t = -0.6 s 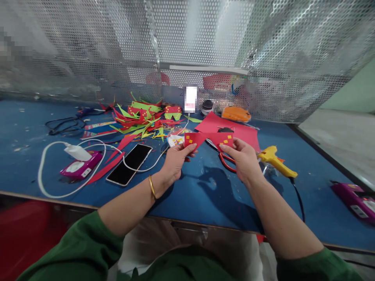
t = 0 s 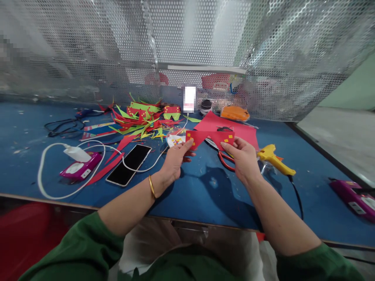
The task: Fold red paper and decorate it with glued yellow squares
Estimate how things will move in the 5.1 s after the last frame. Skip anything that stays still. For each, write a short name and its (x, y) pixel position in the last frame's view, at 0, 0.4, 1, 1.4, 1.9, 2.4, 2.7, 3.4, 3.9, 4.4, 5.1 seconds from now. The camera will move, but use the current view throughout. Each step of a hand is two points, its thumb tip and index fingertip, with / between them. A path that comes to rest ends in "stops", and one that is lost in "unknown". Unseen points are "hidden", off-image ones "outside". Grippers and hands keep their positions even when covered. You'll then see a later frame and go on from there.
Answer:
red paper cutout with yellow squares: (210, 138) (205, 142) (201, 140) (184, 131) (175, 137) (178, 139) (179, 138) (193, 149) (159, 114) hidden hidden
left hand: (192, 138)/(193, 145) (187, 135)/(191, 135) (197, 140)/(195, 143) (179, 132)/(180, 133) (175, 137)/(175, 139) (175, 138)/(176, 142) (174, 136)/(171, 141) (177, 149)/(181, 149) (139, 112)/(141, 115) (129, 104)/(133, 106) (164, 94)/(164, 102)
right hand: (219, 142)/(223, 138) (216, 146)/(219, 140) (210, 153)/(208, 144) (253, 124)/(249, 142) (231, 131)/(235, 127) (224, 122)/(224, 143) (228, 118)/(232, 126) (243, 118)/(240, 130) (213, 152)/(214, 155) (210, 156)/(212, 160) (208, 155)/(205, 147)

